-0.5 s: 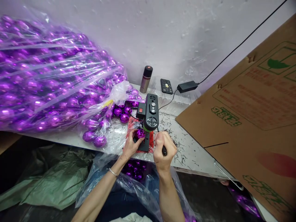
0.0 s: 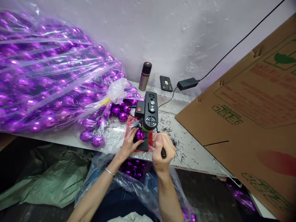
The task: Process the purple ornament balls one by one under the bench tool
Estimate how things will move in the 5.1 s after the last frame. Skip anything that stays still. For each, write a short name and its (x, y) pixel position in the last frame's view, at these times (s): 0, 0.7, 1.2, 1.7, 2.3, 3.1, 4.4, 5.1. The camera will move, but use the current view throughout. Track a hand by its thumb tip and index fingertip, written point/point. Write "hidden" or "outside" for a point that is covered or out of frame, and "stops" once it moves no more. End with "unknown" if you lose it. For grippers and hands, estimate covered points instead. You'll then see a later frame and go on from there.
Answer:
purple ornament ball: (141, 134) (141, 136) (141, 136) (141, 136) (141, 136) (142, 165) hidden hidden
purple ornament ball: (123, 117) (123, 117) (123, 117) (123, 117) (123, 117) (123, 117) (131, 135) (141, 135)
black-handled drill press lever: (163, 153) (156, 158) (155, 158) (155, 158) (154, 158) (161, 155) (164, 151) (162, 155)
left hand: (142, 140)/(139, 129) (143, 141)/(141, 130) (144, 141)/(141, 130) (143, 141)/(140, 130) (143, 141)/(140, 130) (144, 173)/(142, 155) (133, 135)/(130, 129) (143, 140)/(140, 129)
right hand: (158, 138)/(151, 146) (154, 145)/(148, 151) (154, 148)/(148, 152) (154, 148)/(148, 152) (154, 149)/(148, 152) (158, 140)/(152, 150) (159, 135)/(155, 149) (158, 140)/(152, 150)

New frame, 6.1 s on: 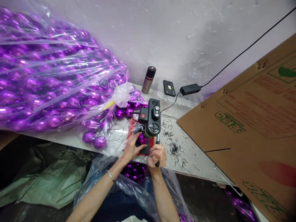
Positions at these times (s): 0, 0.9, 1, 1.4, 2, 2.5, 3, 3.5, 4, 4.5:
purple ornament ball: (143, 139) (142, 173) (140, 177) hidden hidden hidden hidden hidden hidden hidden
purple ornament ball: (120, 114) (120, 114) (120, 114) (118, 110) (128, 137) (141, 139) (141, 139) (144, 139) stops
black-handled drill press lever: (157, 163) (165, 161) (164, 161) (163, 160) (168, 158) (168, 158) (166, 160) (163, 163) (158, 164) (158, 163)
left hand: (145, 144)/(143, 133) (144, 182)/(144, 162) (143, 177)/(142, 157) (120, 116)/(123, 109) (131, 137)/(129, 129) (143, 144)/(142, 133) (144, 145)/(143, 133) (146, 144)/(143, 133) stops
right hand: (157, 154)/(150, 156) (163, 145)/(156, 155) (162, 145)/(155, 155) (161, 146)/(154, 155) (163, 142)/(157, 154) (162, 143)/(157, 153) (162, 144)/(156, 154) (159, 148)/(153, 156) (156, 152)/(151, 156) (158, 154)/(151, 156)

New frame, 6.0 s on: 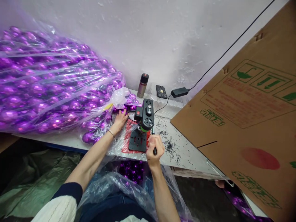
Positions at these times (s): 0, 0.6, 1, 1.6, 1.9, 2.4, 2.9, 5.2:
purple ornament ball: (123, 112) (131, 133) (138, 135) (140, 137) (140, 137) (139, 138) (139, 138) hidden
left hand: (125, 119)/(129, 114) (135, 134)/(132, 128) (140, 139)/(136, 130) (142, 141)/(139, 132) stops
right hand: (153, 139)/(148, 147) (155, 134)/(150, 144) (154, 136)/(150, 145) (154, 137)/(149, 146) (153, 141)/(147, 148) (150, 144)/(146, 149) (150, 146)/(146, 150) (153, 139)/(148, 148)

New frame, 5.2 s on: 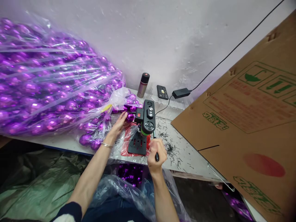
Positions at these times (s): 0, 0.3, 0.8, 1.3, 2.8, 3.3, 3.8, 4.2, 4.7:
purple ornament ball: hidden (128, 129) (137, 139) (140, 139) (140, 140) hidden hidden hidden hidden
purple ornament ball: hidden hidden hidden hidden hidden hidden hidden (128, 110) (125, 124)
black-handled drill press lever: (157, 157) (162, 152) (161, 153) (160, 155) (163, 153) (157, 157) (157, 158) (157, 157) (160, 154)
right hand: (155, 144)/(149, 153) (157, 139)/(153, 150) (157, 139)/(152, 149) (156, 141)/(150, 150) (158, 140)/(152, 150) (156, 144)/(150, 152) (155, 144)/(150, 154) (155, 144)/(149, 153) (156, 140)/(152, 151)

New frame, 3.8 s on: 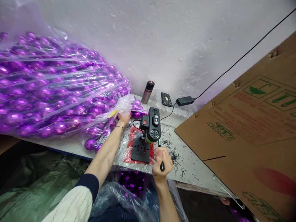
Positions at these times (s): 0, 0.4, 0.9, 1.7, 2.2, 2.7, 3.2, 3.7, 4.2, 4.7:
purple ornament ball: hidden (132, 116) (130, 130) (139, 144) (142, 144) (143, 146) (143, 147) (143, 147) (144, 148) (141, 155)
black-handled drill press lever: (162, 166) (162, 166) (166, 163) (167, 161) (167, 163) (163, 167) (158, 169) (157, 169) (154, 168) (167, 163)
right hand: (160, 152)/(155, 162) (160, 152)/(154, 161) (162, 148)/(157, 159) (163, 146)/(158, 156) (162, 148)/(156, 155) (160, 153)/(154, 160) (157, 157)/(151, 162) (157, 159)/(151, 162) (155, 158)/(150, 163) (163, 148)/(157, 158)

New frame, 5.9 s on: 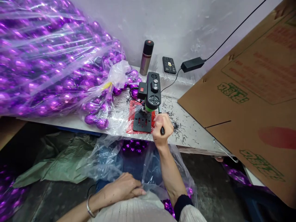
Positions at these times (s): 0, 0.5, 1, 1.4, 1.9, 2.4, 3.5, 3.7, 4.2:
purple ornament ball: (135, 93) (135, 93) (132, 93) (125, 112) (140, 116) (143, 118) stops
black-handled drill press lever: (162, 131) (162, 132) (161, 133) (167, 126) (167, 127) (166, 128) (158, 135) stops
left hand: (146, 194)/(138, 199) (128, 101)/(130, 99) (137, 95)/(134, 96) (124, 111)/(126, 112) (143, 121)/(138, 114) (145, 124)/(141, 116) stops
right hand: (159, 118)/(153, 127) (159, 120)/(154, 129) (158, 121)/(153, 128) (162, 113)/(158, 125) (161, 113)/(157, 125) (160, 115)/(154, 124) (157, 125)/(151, 131) stops

